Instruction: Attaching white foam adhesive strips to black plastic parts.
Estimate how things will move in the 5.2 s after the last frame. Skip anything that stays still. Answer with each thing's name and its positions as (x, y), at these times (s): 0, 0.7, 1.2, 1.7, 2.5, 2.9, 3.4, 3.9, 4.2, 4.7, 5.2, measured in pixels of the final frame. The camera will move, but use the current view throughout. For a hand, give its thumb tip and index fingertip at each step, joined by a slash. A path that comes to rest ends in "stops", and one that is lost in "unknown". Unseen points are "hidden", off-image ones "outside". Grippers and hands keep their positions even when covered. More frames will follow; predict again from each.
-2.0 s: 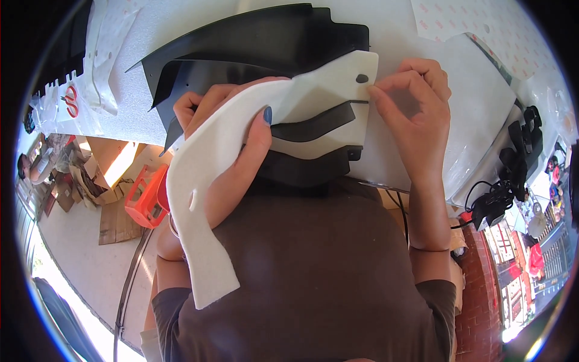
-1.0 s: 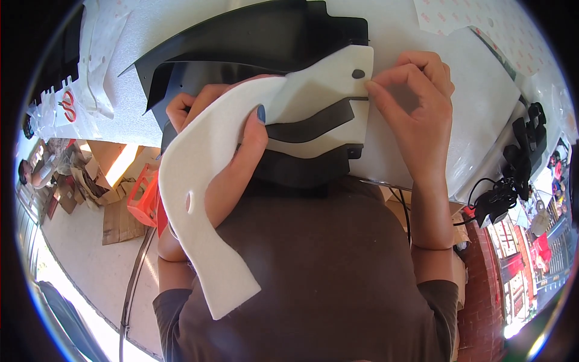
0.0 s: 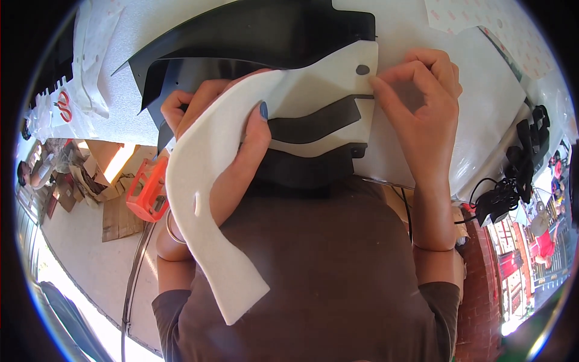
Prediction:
white foam strip: (233, 113) (235, 112) (260, 92) (247, 91) (252, 85) (265, 85) (197, 74) (186, 85) (180, 86) (173, 84) (184, 82)
left hand: (249, 116)/(263, 87) (250, 111)/(251, 87) (263, 113)/(267, 82) (236, 159)/(160, 102) (149, 135)/(138, 130) (184, 169)/(166, 147) (154, 86)/(148, 81) (156, 80)/(149, 78) (122, 98)/(135, 63) (142, 132)/(144, 137) (165, 121)/(163, 125)
right hand: (376, 86)/(387, 83) (379, 46)/(389, 45) (351, 94)/(346, 87) (323, 112)/(336, 90) (310, 57)/(293, 48) (302, 54)/(299, 55) (299, 60)/(308, 64) (283, 73)/(273, 70) (257, 78)/(225, 70) (214, 78)/(173, 92) (222, 76)/(186, 82)

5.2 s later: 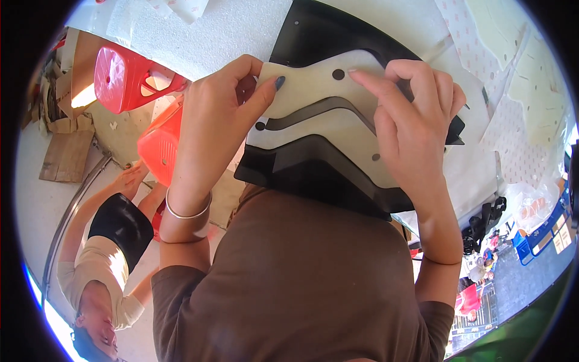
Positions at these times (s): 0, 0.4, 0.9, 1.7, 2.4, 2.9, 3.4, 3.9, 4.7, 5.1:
white foam strip: (360, 80) (358, 77) (358, 76) (358, 76) (358, 76) (358, 76) (363, 81) (374, 80) hidden hidden
black finned plastic part: (344, 103) (344, 103) (344, 103) (344, 103) (344, 103) (344, 103) (349, 107) (362, 109) hidden hidden
left hand: (272, 84)/(257, 83) (277, 79)/(256, 85) (285, 81)/(256, 80) (287, 80)/(253, 84) (278, 111)/(292, 99) (273, 114)/(270, 108) (263, 108)/(262, 102) (256, 102)/(257, 87) unknown
right hand: (387, 104)/(360, 81) (395, 104)/(364, 79) (362, 160)/(371, 117) (339, 126)/(359, 80) (333, 114)/(336, 88) (358, 123)/(371, 81) (445, 170)/(432, 163) (403, 171)/(411, 158) (505, 174)/(508, 158) (459, 185)/(456, 181)

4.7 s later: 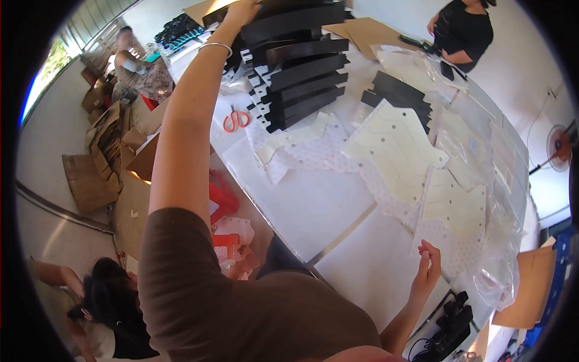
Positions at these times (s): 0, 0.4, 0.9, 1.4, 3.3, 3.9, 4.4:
black finned plastic part: (237, 11) outside (309, 34) hidden hidden hidden hidden
left hand: (256, 10)/(255, 6) (214, 2)/outside (304, 260)/(335, 252) (316, 247)/(335, 233) (311, 241)/(329, 222) (301, 223)/(311, 205) (314, 242)/(329, 215)
right hand: (426, 253)/(424, 244) (409, 289)/(406, 288) (376, 317)/(385, 308) outside unknown

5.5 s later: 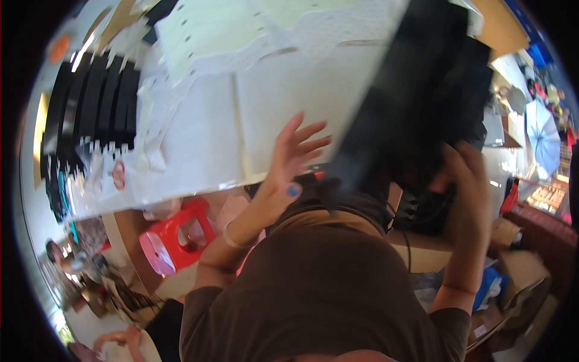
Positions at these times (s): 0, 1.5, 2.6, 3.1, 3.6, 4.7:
black finned plastic part: (414, 100) (308, 119) stops
white foam strip: hidden hidden hidden (212, 99) (275, 98) (290, 117)
left hand: (297, 177)/(294, 114) (184, 111)/(184, 98) (296, 51)/(289, 44) (229, 106)/(226, 69) (314, 102)/(317, 83) (309, 121)/(314, 96)
right hand: (444, 157)/(441, 162) (185, 82)/(185, 79) unknown

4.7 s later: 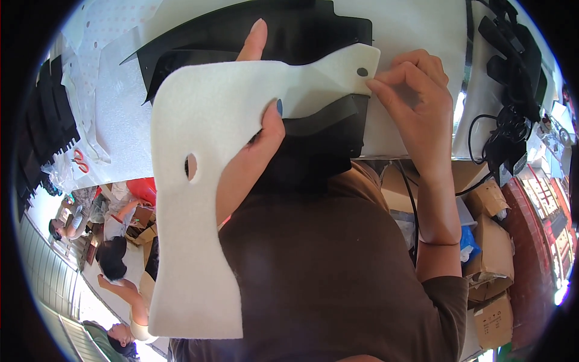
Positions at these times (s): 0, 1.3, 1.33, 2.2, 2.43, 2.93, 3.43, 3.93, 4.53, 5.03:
white foam strip: (222, 104) (230, 88) (230, 88) (235, 90) (229, 100) (243, 92) (236, 97) (242, 132) (242, 124) (234, 114)
left hand: (257, 106)/(265, 55) (258, 108)/(261, 36) (260, 110)/(259, 35) (253, 105)/(262, 39) (250, 104)/(263, 49) (265, 111)/(267, 39) (263, 113)/(273, 48) (264, 127)/(299, 61) (263, 126)/(291, 54) (261, 123)/(273, 49)
right hand: (371, 86)/(382, 85) (372, 51)/(385, 44) (374, 50)/(385, 44) (389, 60)/(387, 50) (381, 56)/(381, 49) (390, 63)/(388, 55) (390, 67)/(391, 60) (375, 63)/(384, 55) (377, 61)/(385, 58) (399, 77)/(394, 62)

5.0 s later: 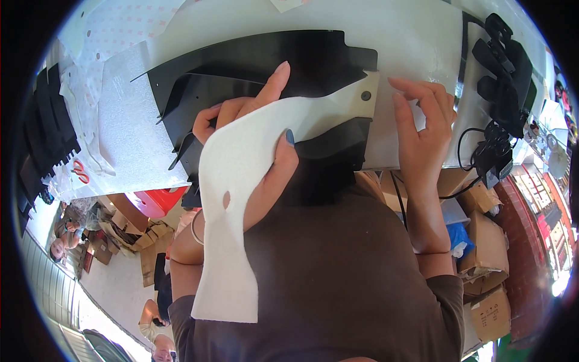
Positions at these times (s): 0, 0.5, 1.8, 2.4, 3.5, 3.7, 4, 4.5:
white foam strip: (255, 136) (270, 158) (288, 147) (290, 146) (204, 144) (213, 139) (245, 131) (270, 132)
left hand: (278, 143)/(291, 77) (282, 148)/(318, 93) (277, 135)/(312, 84) (282, 134)/(311, 83) (244, 148)/(246, 86) (251, 142)/(250, 79) (266, 134)/(290, 79) (280, 138)/(295, 91)
right hand: (398, 99)/(394, 86) (382, 89)/(389, 86) (376, 153)/(391, 155) (400, 133)/(408, 109) (441, 104)/(437, 84) (392, 119)/(397, 106) (378, 108)/(387, 104) (382, 112)/(392, 108)

